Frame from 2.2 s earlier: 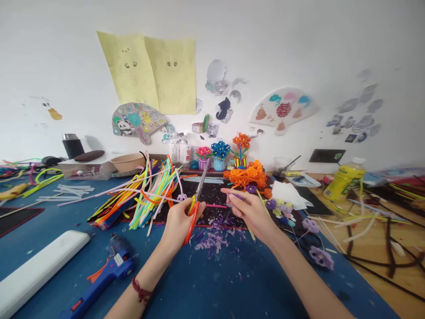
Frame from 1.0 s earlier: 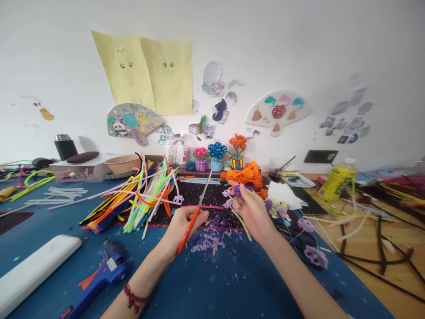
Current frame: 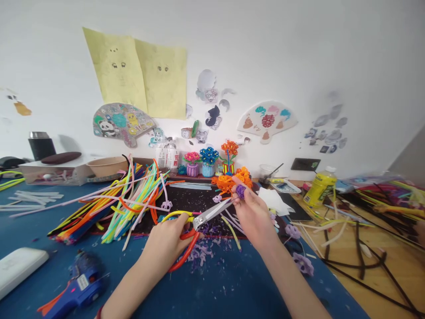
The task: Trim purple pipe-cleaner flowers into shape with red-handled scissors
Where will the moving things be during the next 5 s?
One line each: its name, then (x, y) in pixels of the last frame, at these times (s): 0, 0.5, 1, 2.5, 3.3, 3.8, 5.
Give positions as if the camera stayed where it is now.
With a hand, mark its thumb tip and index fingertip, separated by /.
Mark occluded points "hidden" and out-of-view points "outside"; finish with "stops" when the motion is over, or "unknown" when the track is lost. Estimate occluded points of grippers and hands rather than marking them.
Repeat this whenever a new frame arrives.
red-handled scissors: (197, 222) (198, 222) (197, 220) (187, 209) (195, 219) stops
purple pipe-cleaner flower: (240, 191) (242, 191) (243, 190) (239, 194) (256, 188) stops
left hand: (195, 230)/(186, 233) (197, 234)/(186, 237) (197, 233)/(186, 238) (195, 219)/(190, 226) (192, 225)/(184, 229) (192, 226)/(182, 232) (194, 229)/(186, 228)
right hand: (245, 189)/(238, 179) (247, 189)/(240, 179) (248, 188)/(240, 179) (224, 201)/(224, 206) (236, 195)/(235, 199) stops

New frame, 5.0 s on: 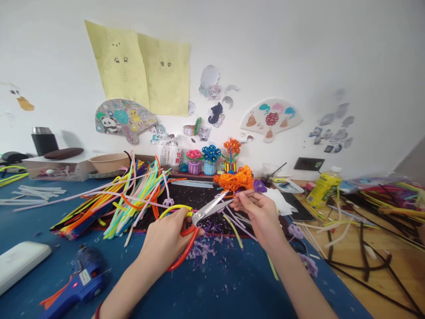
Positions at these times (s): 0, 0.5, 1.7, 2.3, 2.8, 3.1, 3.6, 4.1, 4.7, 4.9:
purple pipe-cleaner flower: (260, 186) (260, 188) (264, 186) (265, 187) (263, 189) (263, 188) (263, 187) (243, 193) (240, 196) (246, 201)
left hand: (196, 227)/(187, 225) (197, 227)/(186, 232) (191, 220)/(182, 224) (191, 223)/(184, 223) (194, 224)/(183, 226) (195, 224)/(184, 227) (195, 226)/(184, 233) (208, 219)/(202, 242) (210, 227)/(199, 246) (207, 220)/(197, 239)
right hand: (240, 194)/(238, 198) (239, 195)/(238, 197) (243, 193)/(243, 198) (244, 193)/(244, 199) (245, 193)/(244, 199) (244, 193)/(244, 199) (246, 192)/(245, 198) (226, 202)/(233, 217) (218, 210)/(222, 216) (210, 221)/(214, 223)

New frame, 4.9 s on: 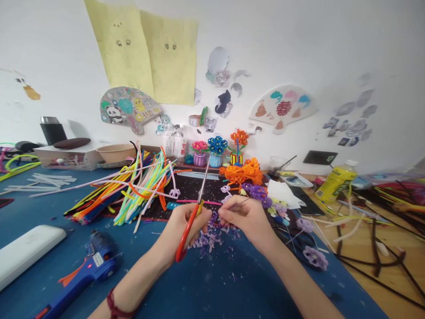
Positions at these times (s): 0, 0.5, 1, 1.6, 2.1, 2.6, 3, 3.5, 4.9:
red-handled scissors: (198, 205) (205, 211) (209, 217) (204, 216) (203, 208) (216, 217) stops
purple pipe-cleaner flower: (256, 192) (249, 262) (224, 256) (215, 262) (207, 246) (213, 206) (212, 205) (210, 207) (206, 202)
left hand: (215, 211)/(204, 229) (222, 219)/(211, 243) (228, 228)/(215, 241) (221, 230)/(204, 242) (213, 221)/(195, 232) (216, 227)/(204, 228) (217, 226)/(204, 227) (214, 225)/(203, 230) (214, 229)/(202, 226)
right hand: (218, 212)/(222, 214) (223, 214)/(218, 223) (233, 205)/(226, 207) (220, 215)/(221, 222) (221, 215)/(224, 220) (232, 204)/(231, 203) (235, 203)/(230, 202) stops

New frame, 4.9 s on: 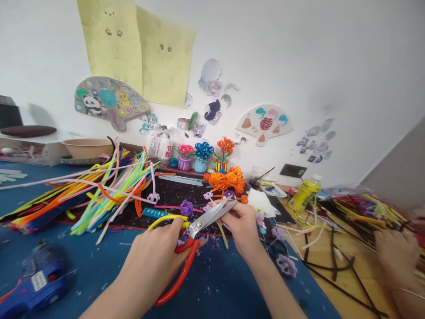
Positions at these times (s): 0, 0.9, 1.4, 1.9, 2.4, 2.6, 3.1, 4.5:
red-handled scissors: (195, 228) (177, 215) (176, 210) (170, 210) (175, 210) (179, 217) (178, 218) (178, 221)
purple pipe-cleaner flower: (187, 209) (202, 225) (201, 293) (190, 221) (218, 206) (221, 207) stops
left hand: (193, 240)/(180, 236) (189, 224)/(174, 239) (194, 220)/(184, 229) (188, 215)/(180, 224) (172, 218)/(163, 210) (176, 224)/(163, 221) (176, 229)/(160, 222) (178, 232)/(158, 234)
right hand: (215, 210)/(210, 207) (221, 199)/(221, 208) (194, 248)/(194, 261) (197, 225)/(191, 227) (224, 208)/(217, 215) (228, 206)/(220, 212) (233, 205)/(223, 210) (234, 204)/(225, 209)

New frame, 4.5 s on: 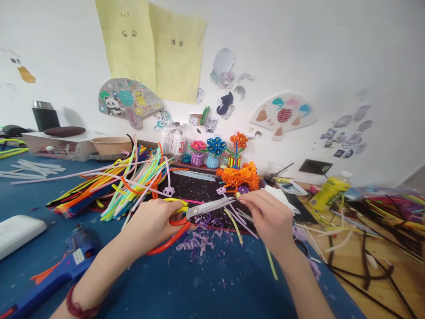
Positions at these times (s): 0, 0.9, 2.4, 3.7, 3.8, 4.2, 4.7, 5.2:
red-handled scissors: (193, 213) (189, 201) (190, 201) (187, 199) (188, 199) (187, 200) (194, 210) (190, 208)
left hand: (193, 223)/(174, 224) (185, 212)/(176, 201) (188, 209)/(178, 203) (178, 209)/(171, 207) (177, 209)/(171, 207) (175, 209)/(172, 204) (179, 216)/(177, 214) (176, 213)/(173, 210)
right hand: (249, 199)/(240, 203) (252, 201)/(236, 201) (244, 200)/(235, 200) (251, 208)/(233, 205) (252, 209)/(235, 206) (251, 208)/(234, 205) (248, 204)/(233, 203) (250, 204)/(235, 203)

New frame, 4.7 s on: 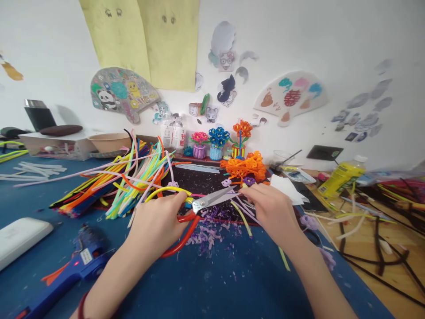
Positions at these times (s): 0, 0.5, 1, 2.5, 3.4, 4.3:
left hand: (183, 212)/(181, 210) (181, 209)/(177, 206) (182, 212)/(179, 209) (180, 213)/(179, 212) (194, 212)/(178, 212) (191, 215)/(180, 209)

